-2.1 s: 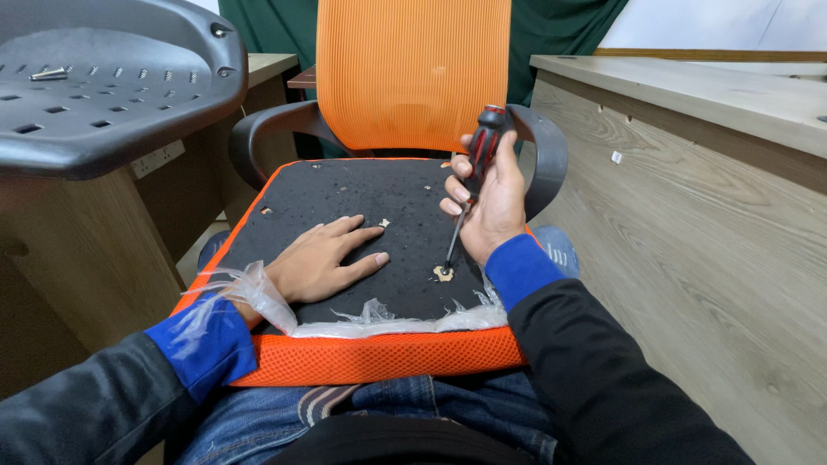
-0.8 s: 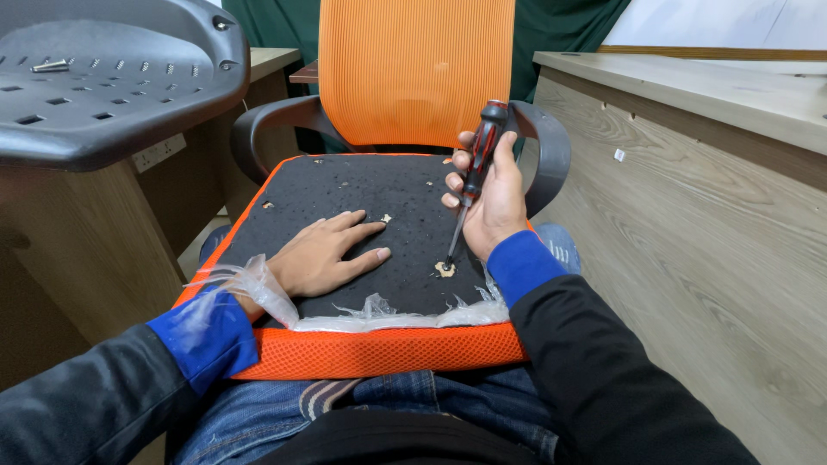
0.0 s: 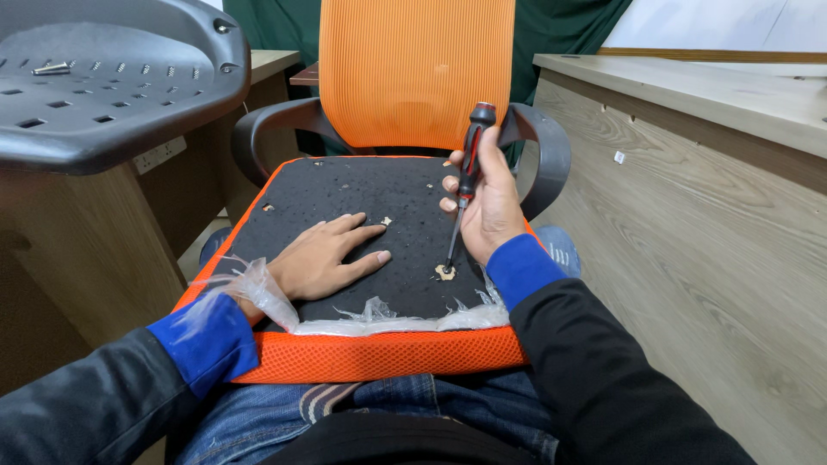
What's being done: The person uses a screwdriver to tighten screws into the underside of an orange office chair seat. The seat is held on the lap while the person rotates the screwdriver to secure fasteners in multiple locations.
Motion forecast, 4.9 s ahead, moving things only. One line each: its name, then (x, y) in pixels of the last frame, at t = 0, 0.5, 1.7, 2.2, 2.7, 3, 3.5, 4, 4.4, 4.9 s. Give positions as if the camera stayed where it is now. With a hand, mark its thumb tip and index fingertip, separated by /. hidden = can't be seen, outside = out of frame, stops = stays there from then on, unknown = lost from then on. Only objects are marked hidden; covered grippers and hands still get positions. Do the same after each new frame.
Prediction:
right hand: (501, 133)/(470, 146) (508, 133)/(460, 143) (514, 134)/(460, 143) (513, 134)/(466, 143) (521, 135)/(469, 145) (515, 131)/(458, 146) (507, 134)/(477, 145) (522, 132)/(468, 138) (521, 128)/(465, 138) (510, 131)/(478, 140)

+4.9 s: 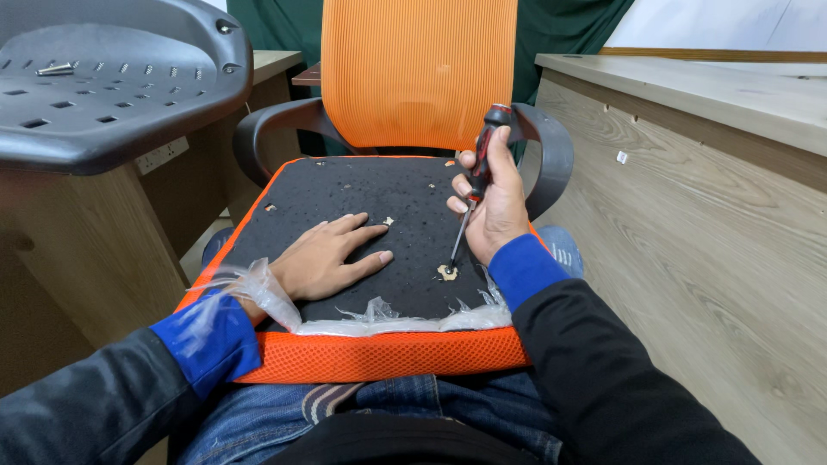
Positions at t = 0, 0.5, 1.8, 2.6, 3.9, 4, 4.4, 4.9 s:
right hand: (513, 131)/(481, 140) (519, 126)/(466, 143) (510, 130)/(478, 145) (520, 132)/(471, 144) (515, 132)/(482, 147) (524, 135)/(475, 144) (527, 132)/(473, 138) (541, 141)/(491, 150)

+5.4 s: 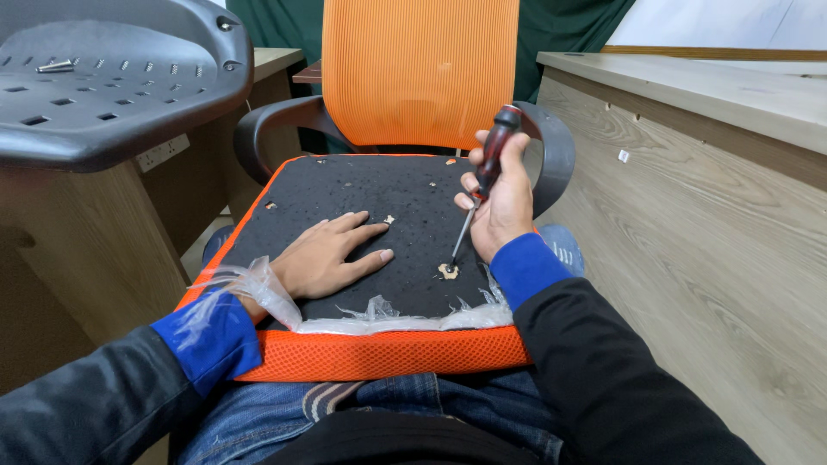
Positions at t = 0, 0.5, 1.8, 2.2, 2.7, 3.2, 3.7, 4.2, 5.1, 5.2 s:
left hand: (384, 260)/(381, 226) (384, 259)/(380, 227) (382, 249)/(364, 214) (357, 238)/(307, 205) (321, 240)/(283, 215) (311, 285)/(318, 243) (351, 255)/(339, 218) (365, 284)/(361, 235) stops

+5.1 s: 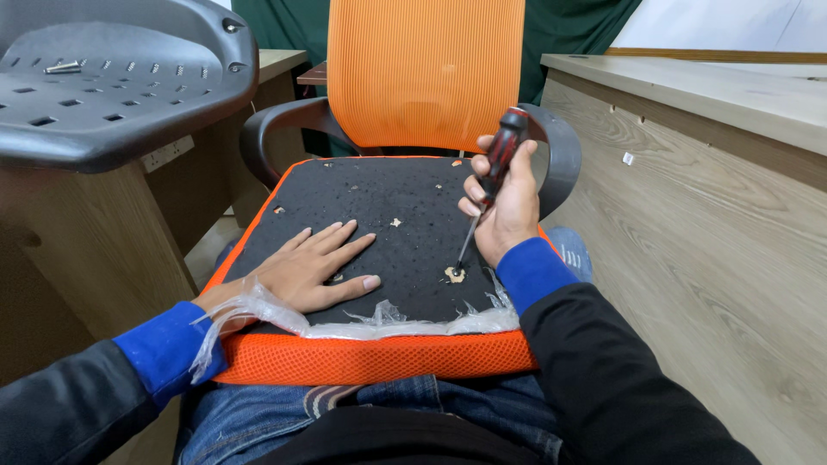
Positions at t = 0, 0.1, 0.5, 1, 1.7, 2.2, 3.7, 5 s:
left hand: (368, 287)/(367, 238) (368, 288)/(367, 237) (368, 286)/(365, 237) (365, 283)/(365, 238) (365, 278)/(366, 238) (351, 259)/(368, 237) (351, 264)/(366, 237) (340, 253)/(340, 223)

